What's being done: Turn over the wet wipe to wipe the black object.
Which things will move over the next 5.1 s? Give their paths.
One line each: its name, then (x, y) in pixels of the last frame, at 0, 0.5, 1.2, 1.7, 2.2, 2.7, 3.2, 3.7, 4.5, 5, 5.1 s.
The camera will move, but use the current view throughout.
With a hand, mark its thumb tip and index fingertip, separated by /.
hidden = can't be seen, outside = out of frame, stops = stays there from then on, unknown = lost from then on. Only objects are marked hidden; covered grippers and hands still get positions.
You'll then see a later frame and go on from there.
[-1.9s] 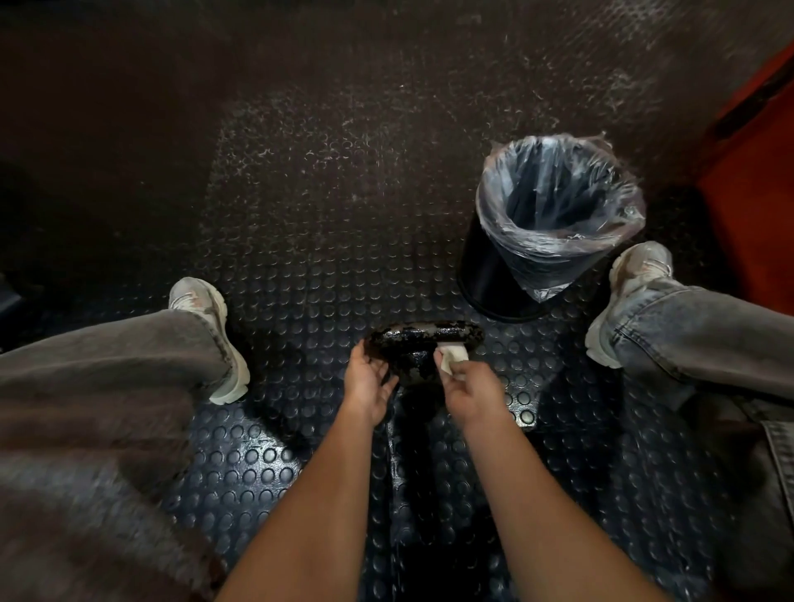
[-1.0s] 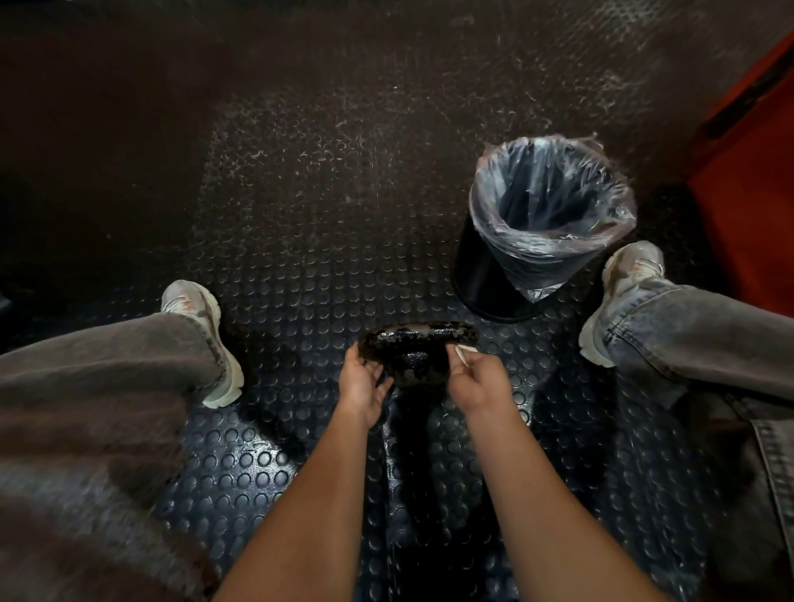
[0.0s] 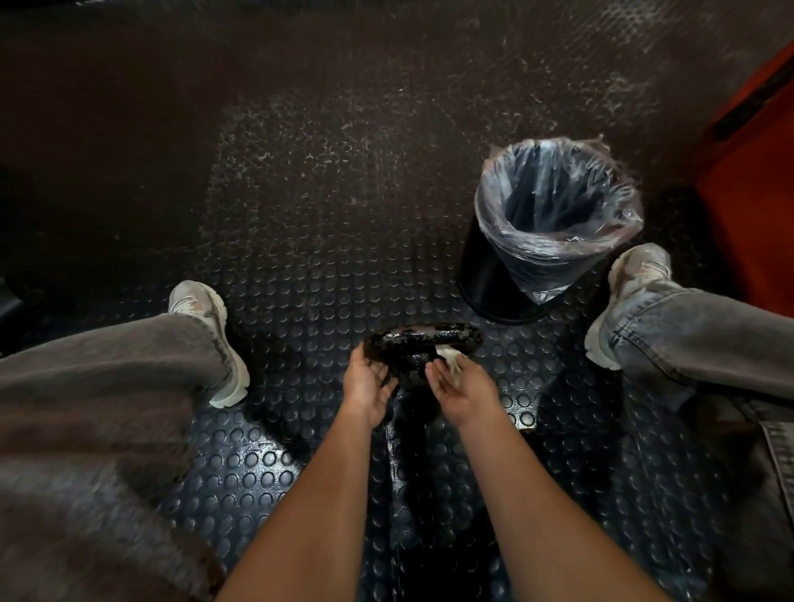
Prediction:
right hand: (451, 356)/(443, 357) (437, 360)/(430, 352) (448, 363)/(440, 352) (434, 354)/(435, 344) (439, 356)/(443, 346) (452, 357)/(450, 348) (452, 360)/(447, 352) (447, 359)/(444, 349) (460, 363)/(445, 353) (455, 354)/(449, 347) (454, 360)/(443, 351)

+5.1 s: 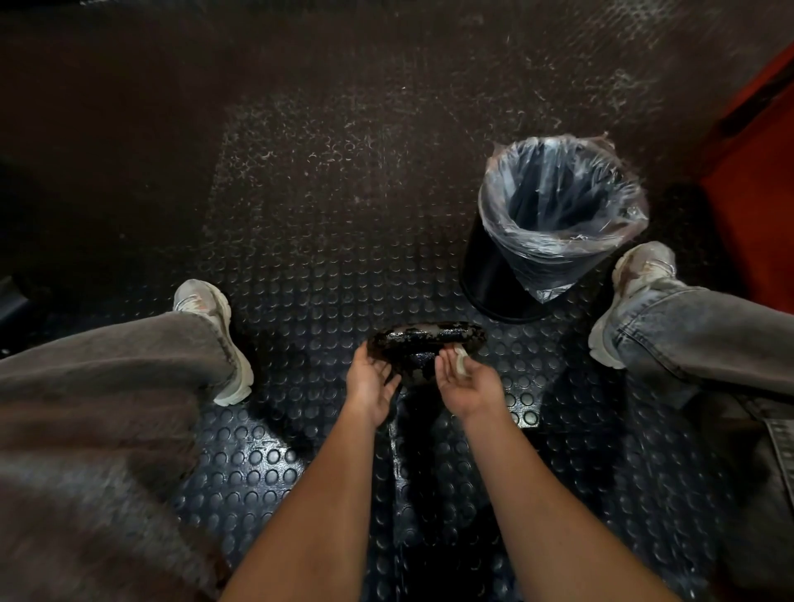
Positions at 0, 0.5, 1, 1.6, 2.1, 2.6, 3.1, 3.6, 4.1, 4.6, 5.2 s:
right hand: (457, 359)/(446, 350) (455, 351)/(453, 345) (448, 352)/(449, 344) (447, 355)/(448, 344) (451, 354)/(451, 346) (455, 367)/(448, 358) (440, 351)/(439, 343) (452, 351)/(450, 345) (456, 360)/(453, 354) (456, 352)/(452, 349) (442, 349)/(441, 343)

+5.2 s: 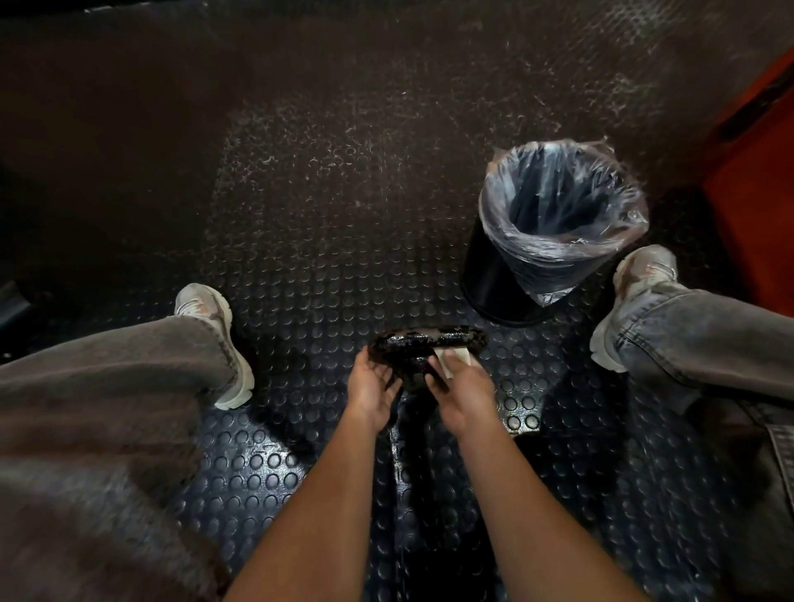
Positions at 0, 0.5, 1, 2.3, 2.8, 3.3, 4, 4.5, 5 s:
white wet wipe: (453, 357) (457, 356) (463, 362) (460, 358) (459, 358) (462, 363) (459, 363) (439, 358) (437, 358)
right hand: (443, 354)/(442, 347) (445, 353)/(444, 345) (461, 362)/(451, 354) (445, 355)/(446, 346) (443, 355)/(445, 346) (461, 368)/(451, 359) (456, 357)/(448, 351) (432, 357)/(431, 347) (431, 359)/(427, 348)

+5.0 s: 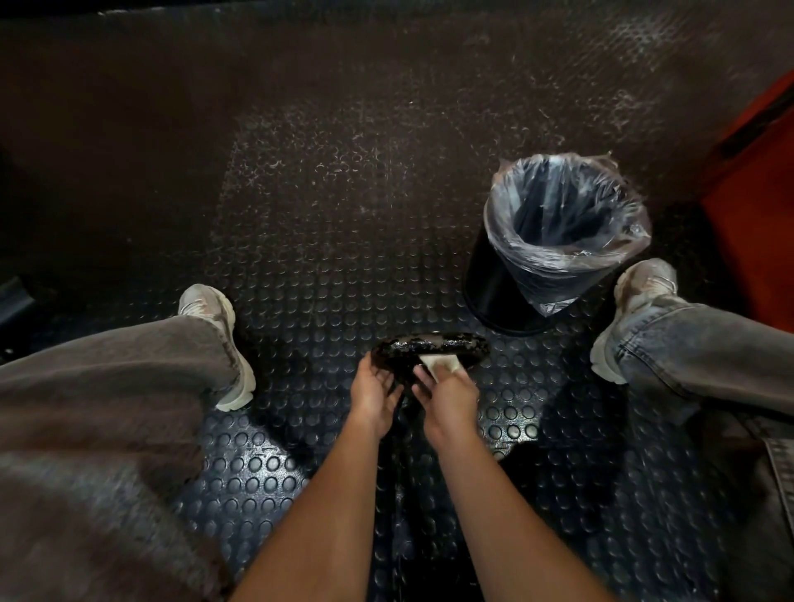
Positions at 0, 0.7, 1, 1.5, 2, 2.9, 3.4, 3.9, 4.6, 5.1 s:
white wet wipe: (439, 364) (450, 363) (443, 362) (413, 365) (457, 363) (407, 366) (429, 363) (451, 364) (432, 364) (442, 359)
right hand: (433, 365)/(430, 353) (441, 363)/(439, 354) (438, 363)/(434, 355) (419, 368)/(410, 360) (444, 362)/(443, 353) (415, 370)/(404, 362) (430, 367)/(427, 356) (440, 361)/(439, 354) (427, 364)/(426, 352) (428, 361)/(433, 351)

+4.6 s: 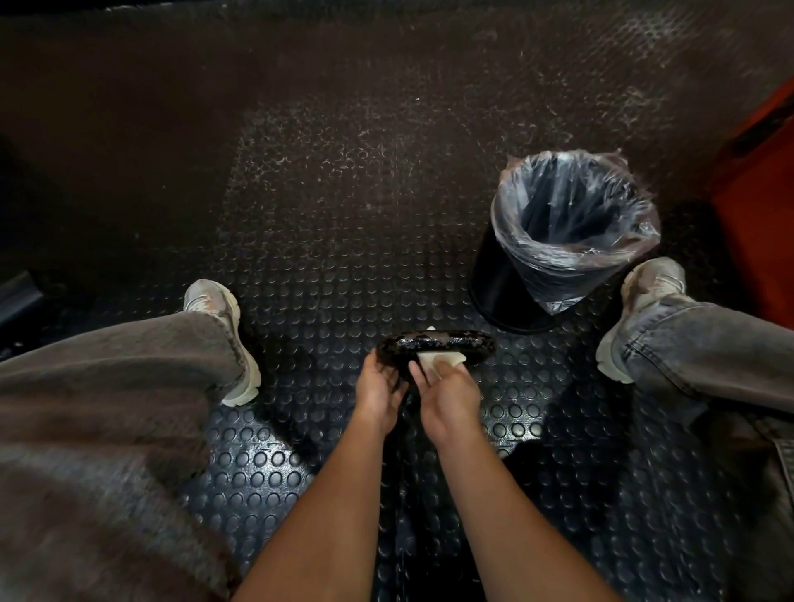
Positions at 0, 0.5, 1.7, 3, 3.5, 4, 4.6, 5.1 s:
right hand: (432, 362)/(432, 350) (434, 358)/(438, 348) (420, 367)/(424, 351) (434, 379)/(438, 365) (426, 377)/(430, 360) (417, 372)/(421, 350) (424, 376)/(429, 356) (417, 369)/(422, 348)

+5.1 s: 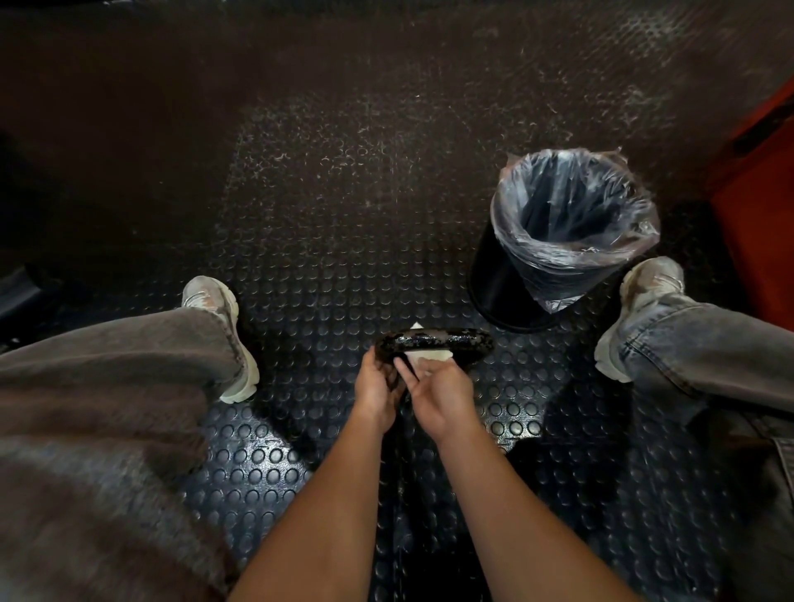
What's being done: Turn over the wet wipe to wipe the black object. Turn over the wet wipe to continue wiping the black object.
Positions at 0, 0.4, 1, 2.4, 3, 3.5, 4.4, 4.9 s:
white wet wipe: (427, 355) (458, 352) (452, 354) (440, 370) (399, 360) (397, 364) (408, 361) (401, 360)
left hand: (379, 350)/(405, 350) (379, 349)/(401, 347) (379, 349)/(401, 347) (425, 368)/(433, 370) (396, 370)/(403, 362) (388, 382)/(395, 380) (405, 362)/(411, 355) (393, 352)/(411, 354)
right hand: (415, 367)/(421, 345) (436, 359)/(441, 345) (429, 359)/(435, 342) (453, 367)/(451, 360) (478, 369)/(475, 332) stops

